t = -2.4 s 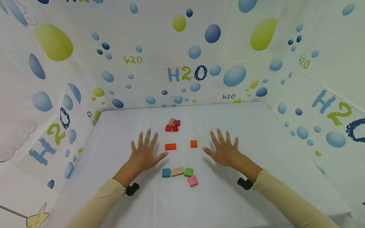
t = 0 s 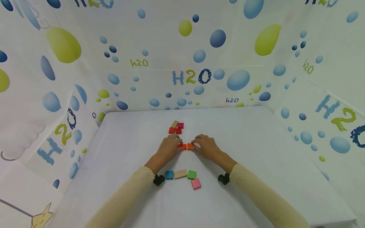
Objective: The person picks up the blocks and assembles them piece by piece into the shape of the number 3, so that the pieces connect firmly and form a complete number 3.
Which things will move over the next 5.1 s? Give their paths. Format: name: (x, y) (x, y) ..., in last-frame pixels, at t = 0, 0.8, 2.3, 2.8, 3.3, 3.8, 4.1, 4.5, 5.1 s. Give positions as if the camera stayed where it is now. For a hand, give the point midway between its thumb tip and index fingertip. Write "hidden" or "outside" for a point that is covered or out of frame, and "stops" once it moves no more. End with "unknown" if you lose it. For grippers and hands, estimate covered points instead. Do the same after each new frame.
red square block: (179, 131) (179, 131) (179, 131) (178, 130) (183, 134) (193, 139) stops
right hand: (187, 146) (185, 146) (179, 134) (174, 129) (179, 133) (188, 138) stops

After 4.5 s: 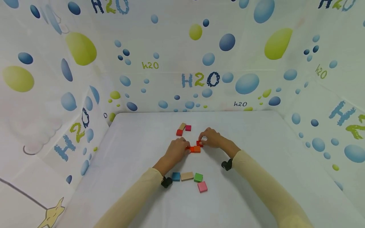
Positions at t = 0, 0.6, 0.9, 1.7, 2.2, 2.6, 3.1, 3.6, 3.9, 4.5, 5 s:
magenta square block: (188, 128) (188, 128) (188, 128) (188, 128) (193, 130) (198, 133) (199, 135) (198, 137) stops
right hand: (195, 143) (195, 144) (194, 140) (185, 127) (189, 130) (194, 133) (195, 133) (195, 136) (195, 136) (191, 130) (178, 125)

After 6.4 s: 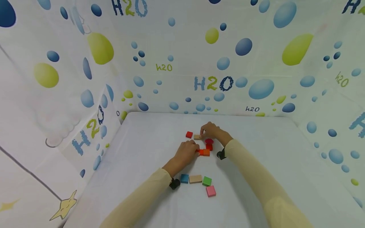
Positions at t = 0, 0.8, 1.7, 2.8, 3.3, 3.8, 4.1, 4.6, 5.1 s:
right hand: (197, 137) (198, 138) (187, 134) (189, 138) (189, 138) (192, 135) (189, 136) (188, 138) (192, 134)

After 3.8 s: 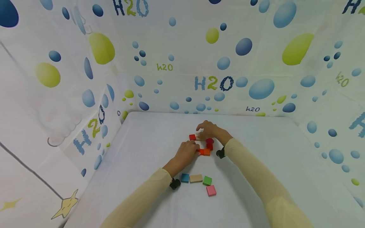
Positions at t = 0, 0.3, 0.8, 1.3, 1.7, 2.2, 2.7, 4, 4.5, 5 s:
green square block: (207, 181) (207, 181) (207, 181) (207, 181) (207, 181) (207, 181) (210, 175) (210, 158) stops
right hand: (193, 135) (189, 136) (189, 137) (193, 134) (201, 143) (206, 179) (209, 177) (208, 158) (207, 183) (209, 189)

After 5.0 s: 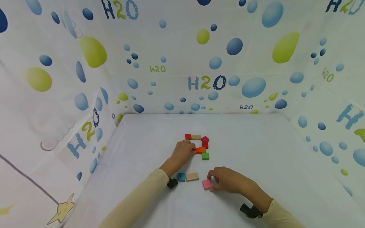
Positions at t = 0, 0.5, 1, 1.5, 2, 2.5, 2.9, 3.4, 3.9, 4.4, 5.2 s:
pink square block: (207, 184) (209, 172) (207, 165) stops
long natural wood block: (192, 177) (192, 177) (192, 177) (192, 177) (192, 177) (192, 177) (192, 176) (195, 167) stops
right hand: (205, 187) (206, 175) (204, 168) (204, 167) (204, 167) (191, 179) (193, 176) (195, 168) (196, 167) (196, 167) (188, 171)

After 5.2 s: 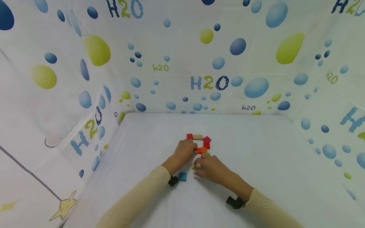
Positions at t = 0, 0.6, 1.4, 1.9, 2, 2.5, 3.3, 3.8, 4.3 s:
blue square block: (182, 177) (183, 176) (187, 167) stops
right hand: (190, 171) (181, 177) (184, 168) (184, 167) (184, 166) (185, 165) (187, 165) (198, 158) (201, 156)

